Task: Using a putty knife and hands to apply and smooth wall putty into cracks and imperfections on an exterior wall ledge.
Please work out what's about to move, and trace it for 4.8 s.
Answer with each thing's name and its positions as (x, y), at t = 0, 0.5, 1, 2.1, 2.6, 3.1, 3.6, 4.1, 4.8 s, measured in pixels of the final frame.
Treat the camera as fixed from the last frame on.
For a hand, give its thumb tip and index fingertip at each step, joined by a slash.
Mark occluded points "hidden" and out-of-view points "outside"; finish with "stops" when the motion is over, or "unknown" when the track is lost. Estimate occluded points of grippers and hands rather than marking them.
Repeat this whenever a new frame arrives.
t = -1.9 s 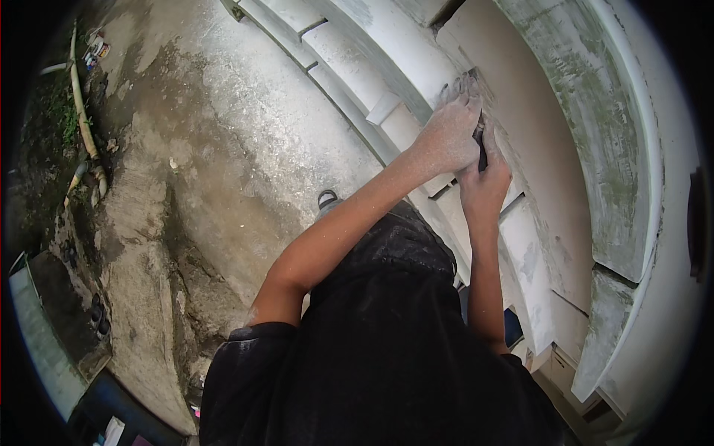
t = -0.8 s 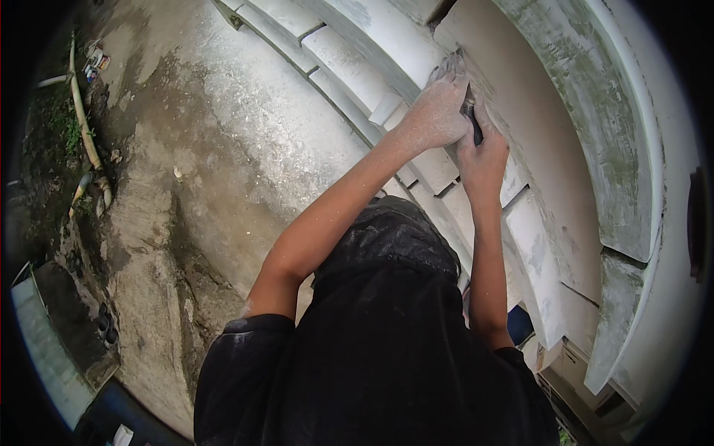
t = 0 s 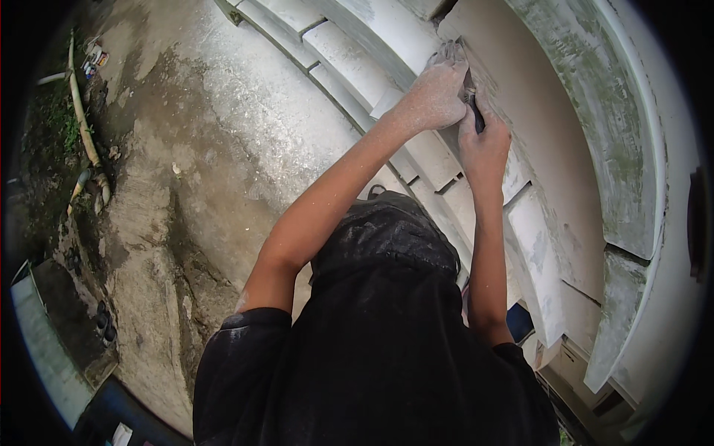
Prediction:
putty knife with black and yellow handle: (470, 89) (483, 112) (488, 131) (480, 115) (476, 105) (460, 79) (488, 142) (503, 194) (529, 247)
left hand: (457, 105)/(461, 80) (474, 130)/(471, 80) (474, 145)/(480, 96) (478, 119)/(467, 93) (473, 108)/(463, 87) (455, 91)/(451, 74) (424, 66)/(413, 35) (506, 171)/(493, 125) (519, 193)/(502, 148)
right hand: (470, 118)/(479, 98) (485, 138)/(494, 115) (483, 152)/(494, 131) (479, 139)/(489, 113) (473, 126)/(483, 97) (456, 100)/(463, 73) (484, 167)/(494, 143) (494, 218)/(510, 197) (515, 270)/(528, 252)

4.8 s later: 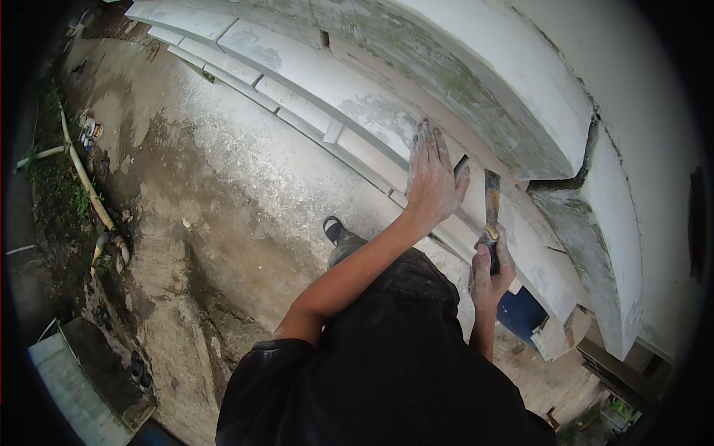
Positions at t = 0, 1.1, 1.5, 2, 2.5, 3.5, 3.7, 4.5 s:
putty knife with black and yellow handle: (492, 221) (515, 243) (497, 230) (417, 230) (405, 256) (469, 242) (497, 238) (526, 245)
folded white sandpaper: (334, 132) (334, 132) (334, 132) (334, 132) (330, 107) (322, 44) hidden hidden
left hand: (467, 170)/(434, 132) (457, 183)/(451, 154) (470, 188)/(462, 156) (383, 209)/(376, 206) (354, 131)/(345, 119) (328, 49)/(324, 45) (372, 58)/(360, 46) (363, 51)/(346, 42)
right hand: (481, 248)/(493, 226) (511, 264)/(518, 243) (497, 255)/(502, 230) (428, 251)/(424, 218) (407, 276)/(412, 254) (473, 263)/(476, 234) (497, 262)/(503, 233) (520, 269)/(528, 240)

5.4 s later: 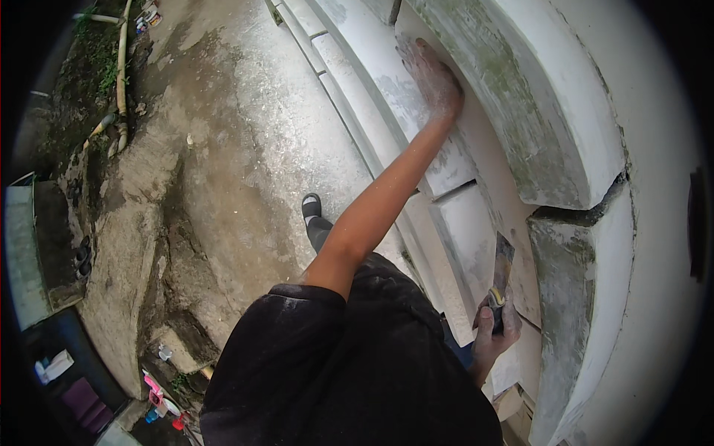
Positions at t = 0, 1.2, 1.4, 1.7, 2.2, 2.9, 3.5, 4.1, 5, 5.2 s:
putty knife with black and yellow handle: (500, 285) (509, 272) (516, 275) (513, 288) (498, 287) (455, 217) (330, 126) (404, 127) (411, 112) (406, 107)
folded white sandpaper: hidden hidden hidden hidden hidden (387, 146) (292, 138) (343, 112) (378, 124) (378, 119)
left hand: (438, 65)/(427, 50) (490, 120)/(461, 93) (476, 100)/(451, 82) (499, 140)/(474, 115) (483, 153)/(473, 124) (397, 115)/(411, 105) (306, 112)/(321, 134) (350, 122)/(369, 80) (370, 134)/(398, 85) (370, 129)/(394, 80)
right hand: (484, 307)/(501, 282) (493, 293)/(507, 274) (496, 294)/(507, 278) (491, 305)/(499, 291) (471, 304)/(490, 288) (434, 242)/(460, 225) (330, 151)/(351, 124) (409, 165)/(412, 126) (423, 145)/(431, 145) (414, 137)/(422, 138)

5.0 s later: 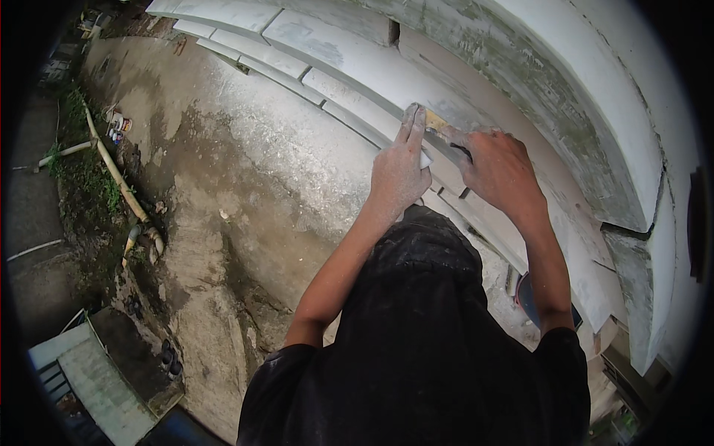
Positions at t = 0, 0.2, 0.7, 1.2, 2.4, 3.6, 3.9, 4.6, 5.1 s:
putty knife with black and yellow handle: (446, 132) (439, 128) (463, 146) (449, 136) (446, 137) (438, 124) (455, 130) (453, 140) (451, 129)
left hand: (416, 166)/(419, 108) (414, 161)/(413, 104) (426, 181)/(430, 119) (422, 172)/(429, 120) (423, 177)/(422, 119) (423, 134)/(420, 106) (437, 140)/(432, 109) (438, 146)/(434, 115) (435, 134)/(426, 106)
right hand: (474, 162)/(479, 158) (462, 157)/(468, 153) (477, 153)/(465, 144) (463, 163)/(444, 118) (473, 158)/(460, 142) (464, 156)/(452, 132) (476, 157)/(466, 130) (470, 172)/(475, 162) (470, 157)/(473, 146)

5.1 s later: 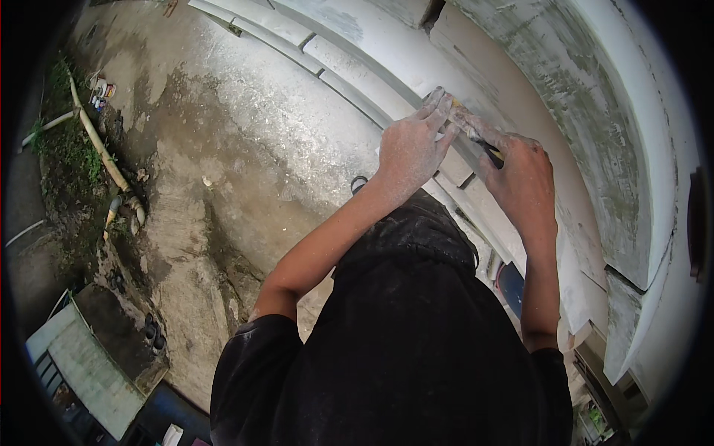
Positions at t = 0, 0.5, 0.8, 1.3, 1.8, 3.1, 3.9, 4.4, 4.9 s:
putty knife with black and yellow handle: (471, 128) (464, 127) (441, 112) (449, 128) (445, 122) (452, 133) (460, 143) (463, 143) (461, 127)
folded white sandpaper: hidden hidden hidden (416, 147) (416, 146) (420, 164) hidden hidden hidden
left hand: (453, 131)/(447, 99) (450, 132)/(445, 101) (436, 122)/(429, 92) (429, 137)/(425, 98) (416, 150)/(422, 93) (411, 165)/(436, 105) (414, 163)/(443, 109) (416, 161)/(447, 109) (420, 155)/(446, 103)
right hand: (487, 163)/(492, 150) (482, 161)/(483, 141) (455, 149)/(457, 134) (458, 153)/(461, 126) (453, 151)/(460, 129) (457, 158)/(459, 132) (460, 161)/(465, 137) (463, 164)/(469, 142) (469, 158)/(474, 138)

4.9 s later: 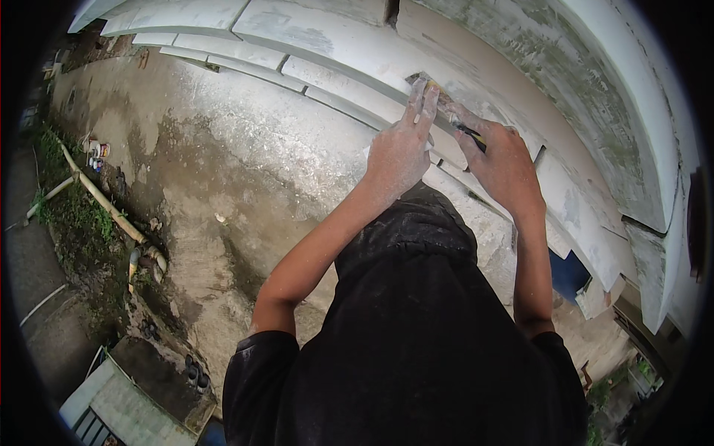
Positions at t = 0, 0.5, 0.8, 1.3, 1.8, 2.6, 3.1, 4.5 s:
putty knife with black and yellow handle: (450, 111) (458, 108) (455, 103) (460, 111) (459, 122) (455, 121) (449, 116) (447, 128)
left hand: (418, 148)/(430, 91) (427, 149)/(441, 93) (425, 146)/(438, 91) (427, 148)/(442, 95) (424, 155)/(442, 103) (415, 153)/(437, 101) (413, 152)/(431, 99) (408, 161)/(424, 103)
right hand: (465, 141)/(465, 119) (476, 147)/(477, 135) (475, 149)/(470, 124) (477, 153)/(473, 128) (474, 156)/(477, 151) (473, 156)/(476, 153) (468, 159)/(468, 146) (467, 159)/(462, 134)

